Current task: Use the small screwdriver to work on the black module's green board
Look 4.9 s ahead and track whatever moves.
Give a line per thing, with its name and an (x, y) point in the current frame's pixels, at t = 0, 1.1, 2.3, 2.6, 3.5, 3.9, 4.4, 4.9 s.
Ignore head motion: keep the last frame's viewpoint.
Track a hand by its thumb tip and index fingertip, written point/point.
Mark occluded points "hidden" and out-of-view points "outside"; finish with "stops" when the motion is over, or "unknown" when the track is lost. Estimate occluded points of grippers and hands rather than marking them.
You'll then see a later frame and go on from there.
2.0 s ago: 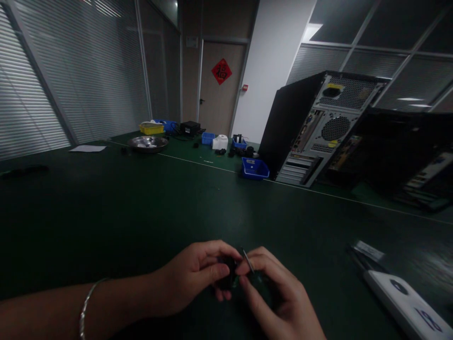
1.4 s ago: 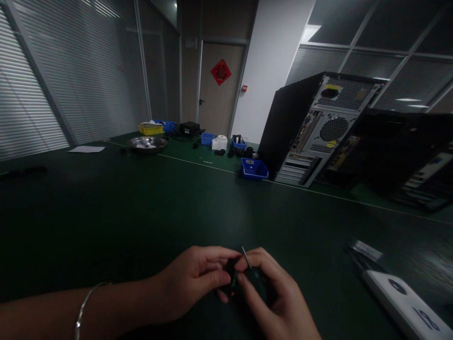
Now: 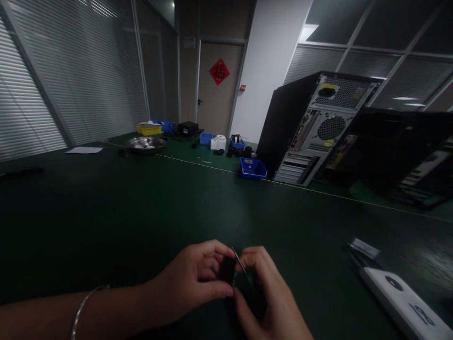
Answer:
small green-handled screwdriver: (248, 279) (249, 279) (245, 273) (245, 276) (244, 279) (247, 270) (241, 275) (245, 274)
black module with green circuit board: (229, 274) (221, 251) (216, 250) (216, 252) (215, 254) (219, 249) (221, 245) (215, 245)
left hand: (236, 299)/(239, 262) (223, 256)/(234, 244) (225, 259)/(231, 250) (226, 260)/(231, 255) (230, 262)/(232, 257) (228, 263)/(227, 244) (221, 256)/(234, 236) (223, 255)/(230, 239)
right hand: (243, 293)/(235, 277) (239, 282)/(228, 273) (241, 278)/(224, 260) (242, 279)/(223, 265) (240, 282)/(221, 270) (241, 279)/(228, 256) (238, 285)/(225, 261) (242, 282)/(226, 266)

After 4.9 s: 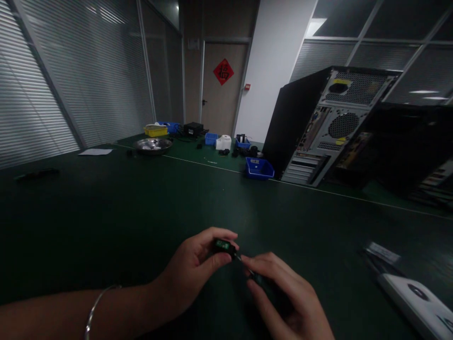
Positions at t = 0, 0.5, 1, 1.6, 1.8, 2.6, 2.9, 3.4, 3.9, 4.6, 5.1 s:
small green-handled screwdriver: (256, 278) (256, 281) (257, 281) (255, 280) (256, 281) (255, 284) (259, 274) (260, 270) (254, 281) (267, 265) (274, 268)
black module with green circuit board: (224, 246) (228, 256) (228, 256) (228, 258) (227, 259) (227, 259) (225, 256) (234, 294) (233, 294) (238, 277) (238, 272)
left hand: (233, 257)/(240, 240) (234, 265)/(242, 255) (233, 266)/(242, 255) (235, 267)/(245, 259) (236, 270)/(245, 260) (237, 271)/(245, 262) (235, 262)/(242, 262) (242, 310)/(249, 296) (241, 327)/(236, 293) (236, 305)/(249, 266) (238, 297)/(250, 263)
right hand: (253, 286)/(237, 269) (254, 287)/(238, 273) (255, 287)/(237, 275) (254, 286)/(237, 273) (254, 289)/(238, 276) (251, 289)/(234, 281) (253, 280)/(242, 266) (250, 273)/(243, 265) (258, 307)/(244, 290) (253, 270)/(255, 269) (254, 267)/(253, 264)

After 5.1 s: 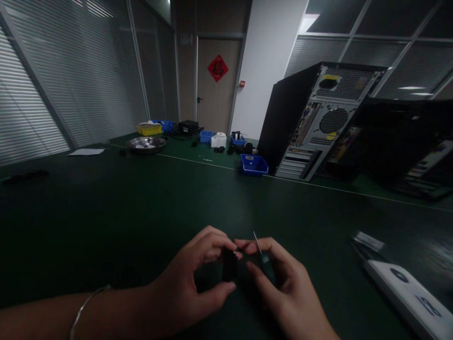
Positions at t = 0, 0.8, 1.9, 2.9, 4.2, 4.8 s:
small green-handled screwdriver: (264, 259) (266, 251) (266, 272) (264, 279) (264, 291) (260, 262)
black module with green circuit board: (229, 264) (228, 264) (235, 259) (236, 265) (231, 262) (221, 244)
left hand: (229, 288)/(240, 254) (230, 280)/(238, 253) (230, 273)/(227, 237) (243, 274)/(237, 256) (232, 258)/(235, 257) (231, 250)/(237, 241)
right hand: (246, 259)/(245, 256) (247, 254)/(247, 243) (242, 291)/(247, 249) (243, 283)/(240, 267) (255, 297)/(239, 274) (250, 265)/(236, 247)

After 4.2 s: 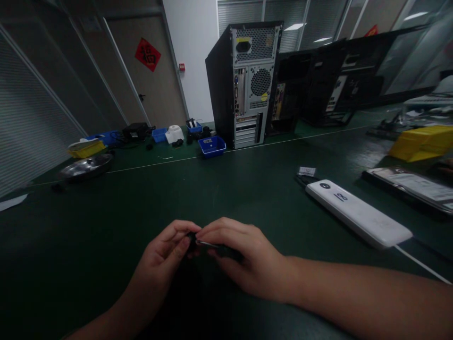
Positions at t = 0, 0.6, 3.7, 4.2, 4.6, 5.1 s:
small green-handled screwdriver: (222, 249) (219, 228) hidden (218, 231) (211, 227) (216, 234)
black module with green circuit board: (192, 241) (184, 231) (179, 231) (183, 227) (179, 237) (184, 238)
left hand: (194, 237)/(199, 234) (194, 231)/(199, 220) (184, 227)/(183, 218) (182, 225)/(196, 219) (188, 235)/(190, 222) (192, 242)/(199, 230)
right hand: (218, 257)/(194, 247) (212, 235)/(195, 226) (211, 283)/outside (214, 214)/(208, 222) (208, 232)/(202, 237) (208, 237)/(201, 244)

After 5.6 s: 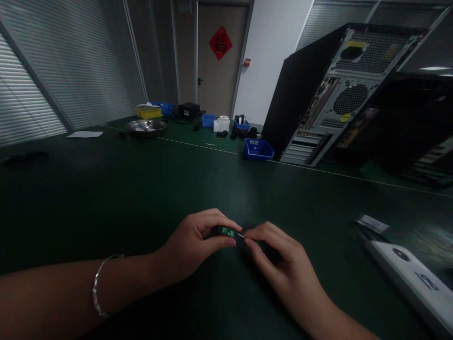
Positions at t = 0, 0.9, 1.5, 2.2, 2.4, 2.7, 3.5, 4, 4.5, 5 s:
small green-handled screwdriver: (259, 244) (258, 245) (258, 246) (259, 246) (258, 247) (258, 247) (259, 246) (250, 255) (261, 249) (262, 246)
left hand: (236, 242)/(244, 232) (237, 247)/(245, 235) (238, 247)/(246, 235) (237, 247)/(246, 235) (237, 244)/(245, 232) (238, 247)/(246, 235) (236, 242)/(232, 223) (230, 234)/(239, 212) (233, 233)/(240, 224) (234, 243)/(242, 231)
right hand: (248, 243)/(239, 245) (247, 244)/(237, 245) (247, 245)/(237, 248) (247, 246)/(237, 248) (248, 246)/(237, 248) (246, 246)/(235, 250) (248, 247)/(232, 237) (241, 256)/(225, 246) (250, 247)/(240, 252) (250, 246)/(242, 254)

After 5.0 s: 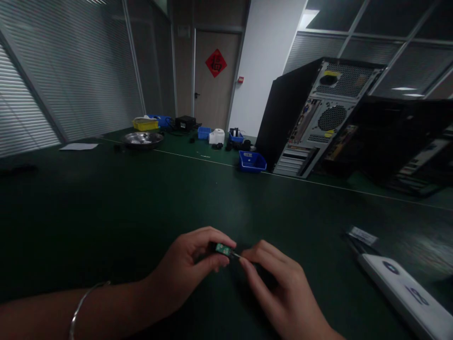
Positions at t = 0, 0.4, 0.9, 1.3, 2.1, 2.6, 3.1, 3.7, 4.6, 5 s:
small green-handled screwdriver: (255, 264) (253, 264) (252, 267) (250, 268) (260, 253) (253, 267) (250, 269) (250, 266) (260, 272) (256, 274)
black module with green circuit board: (222, 249) (219, 249) (222, 253) (220, 251) (233, 274) (229, 273) (227, 271) (229, 268) (234, 264) (232, 261)
left hand: (227, 261)/(235, 249) (230, 260)/(236, 250) (231, 255)/(237, 252) (231, 254)/(238, 254) (232, 273)/(238, 262) (235, 289)/(233, 268) (226, 288)/(233, 260) (229, 285)/(235, 257) (239, 283)/(239, 251) (238, 284)/(241, 252)
right hand: (243, 265)/(235, 273) (244, 263)/(236, 273) (240, 265)/(228, 269) (239, 266)/(226, 271) (248, 252)/(238, 255) (247, 275)/(235, 268) (244, 279)/(231, 264) (244, 283)/(235, 267) (241, 275)/(238, 260) (239, 274)/(236, 260)

